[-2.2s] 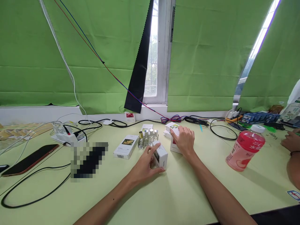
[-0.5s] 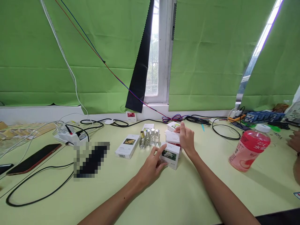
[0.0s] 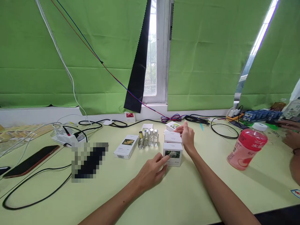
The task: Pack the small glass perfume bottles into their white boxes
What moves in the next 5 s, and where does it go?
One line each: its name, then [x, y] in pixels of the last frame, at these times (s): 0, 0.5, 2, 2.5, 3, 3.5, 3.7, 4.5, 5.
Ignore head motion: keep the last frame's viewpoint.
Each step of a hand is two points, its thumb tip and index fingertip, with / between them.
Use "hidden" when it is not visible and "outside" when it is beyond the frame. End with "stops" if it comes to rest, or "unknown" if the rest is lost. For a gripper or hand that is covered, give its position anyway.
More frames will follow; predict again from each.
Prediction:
round glass perfume bottle: [156, 140] [156, 140] [156, 140] [156, 140] [156, 140] [156, 140] [154, 142] [154, 144] [152, 147]
left hand: [165, 165]/[171, 158] [168, 168]/[175, 159] [170, 173]/[174, 163] [169, 172]/[174, 163] [168, 172]/[173, 166] [166, 169]/[168, 173] [166, 169]/[167, 174] [166, 169]/[167, 175] [166, 169]/[166, 176]
right hand: [187, 120]/[176, 130] [186, 120]/[175, 131] [186, 120]/[175, 128] [186, 125]/[179, 130] [164, 134]/[163, 140] [157, 133]/[156, 133] [158, 134]/[156, 135] [156, 135]/[155, 137] [154, 138]/[153, 139]

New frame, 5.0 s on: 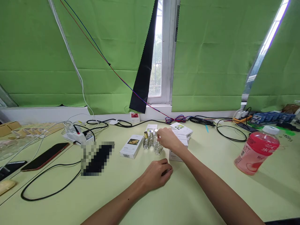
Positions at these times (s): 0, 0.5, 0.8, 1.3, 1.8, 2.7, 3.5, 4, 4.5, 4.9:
round glass perfume bottle: [159, 147] [159, 151] [159, 152] [159, 152] [157, 151] [154, 150] [152, 148] [156, 146] stops
white perfume box with green flower picture: [181, 129] [181, 129] [181, 129] [181, 129] [181, 129] [181, 129] [181, 129] [181, 129] [178, 126] [175, 125]
left hand: [171, 169]/[171, 176] [170, 170]/[171, 176] [170, 170]/[171, 176] [170, 170]/[170, 177] [167, 166]/[167, 174] [165, 165]/[167, 170] [164, 163]/[169, 164] [165, 163]/[167, 167] stops
right hand: [159, 138]/[158, 139] [160, 142]/[156, 144] [160, 143]/[155, 145] [161, 144]/[155, 144] [162, 144]/[156, 144] [160, 147]/[154, 147] [154, 144]/[151, 143] [173, 122]/[173, 120] [179, 134]/[181, 127] [174, 131]/[177, 127]

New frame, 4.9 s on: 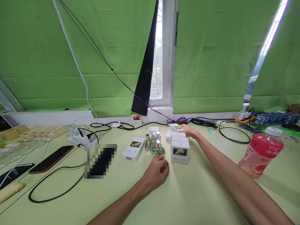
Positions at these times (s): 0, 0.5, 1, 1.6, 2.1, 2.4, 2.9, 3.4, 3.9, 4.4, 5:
white perfume box with green flower picture: [177, 128] [175, 121] [169, 116] [151, 137] [152, 154] [153, 150] [146, 162] [147, 160] [145, 161] [144, 160] [141, 158]
left hand: [168, 166]/[169, 170] [168, 166]/[169, 170] [168, 164]/[169, 168] [176, 183]/[173, 189] [173, 195]/[176, 198] [144, 161]/[148, 161] [143, 152]/[142, 144] [148, 157]/[147, 148] [146, 155]/[143, 147] [152, 157]/[143, 149] [149, 156]/[140, 150]
right hand: [176, 133]/[178, 129] [175, 125]/[178, 123] [166, 125]/[171, 113] [145, 154]/[152, 128] [147, 169]/[155, 143] [150, 162]/[160, 141] [148, 167]/[150, 152] [151, 166]/[150, 150] [153, 160]/[154, 154] [156, 161]/[153, 156] [170, 140]/[169, 135]

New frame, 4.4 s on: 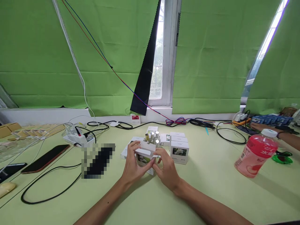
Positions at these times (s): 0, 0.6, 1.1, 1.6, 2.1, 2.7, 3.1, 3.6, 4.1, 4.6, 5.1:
white perfume box with dark flower picture: [180, 153] [180, 153] [180, 153] [180, 153] [179, 156] [183, 154] [187, 154] [190, 151] stops
round glass perfume bottle: [158, 146] [158, 146] [158, 146] [158, 146] [158, 146] [158, 146] [158, 146] [158, 146] [159, 154] [161, 153] [164, 153]
white perfume box with green flower picture: [146, 159] [144, 157] [145, 157] [145, 157] [145, 158] [145, 158] [146, 158] [146, 158] [146, 158] [150, 156] [151, 153]
left hand: [151, 157]/[142, 148] [149, 156]/[140, 149] [149, 156]/[140, 149] [149, 156]/[141, 148] [149, 157]/[141, 149] [149, 156]/[141, 148] [150, 156]/[141, 149] [150, 158]/[141, 152] [150, 157]/[141, 152] [148, 155]/[146, 148] [155, 162]/[146, 145]
right hand: [155, 161]/[152, 156] [170, 140]/[168, 135] [166, 140]/[169, 135] [161, 143]/[167, 137] [173, 160]/[168, 139] [184, 156]/[172, 140] [189, 156]/[174, 141] [167, 153]/[158, 135] [159, 155]/[155, 139] stops

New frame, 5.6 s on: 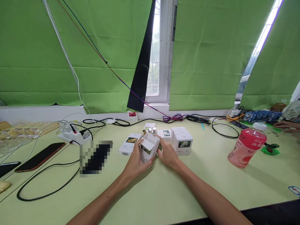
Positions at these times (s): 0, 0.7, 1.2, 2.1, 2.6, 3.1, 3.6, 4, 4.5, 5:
white perfume box with green flower picture: [149, 149] [150, 150] [150, 152] [150, 154] stops
left hand: [151, 157]/[145, 140] [153, 160]/[146, 142] [151, 161]/[148, 143] [152, 162]/[148, 145] stops
right hand: [159, 150]/[153, 134] [162, 148]/[158, 133] [162, 140]/[164, 129] [161, 139]/[165, 130] [161, 140]/[165, 133] [159, 142]/[164, 135] [159, 142]/[163, 136] [160, 141]/[163, 137] [159, 142]/[162, 138] [158, 143]/[160, 139]

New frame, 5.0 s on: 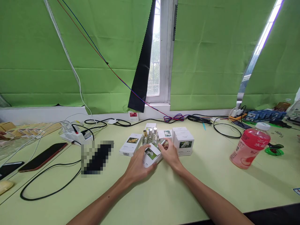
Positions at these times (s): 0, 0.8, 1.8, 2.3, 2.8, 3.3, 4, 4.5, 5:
right hand: [159, 144]/[161, 139] [158, 144]/[160, 141] [158, 144]/[159, 142] [158, 144]/[159, 142] [161, 142]/[159, 144] [160, 142]/[158, 144] [160, 143]/[158, 145] [160, 143]/[157, 147] [160, 144]/[157, 147]

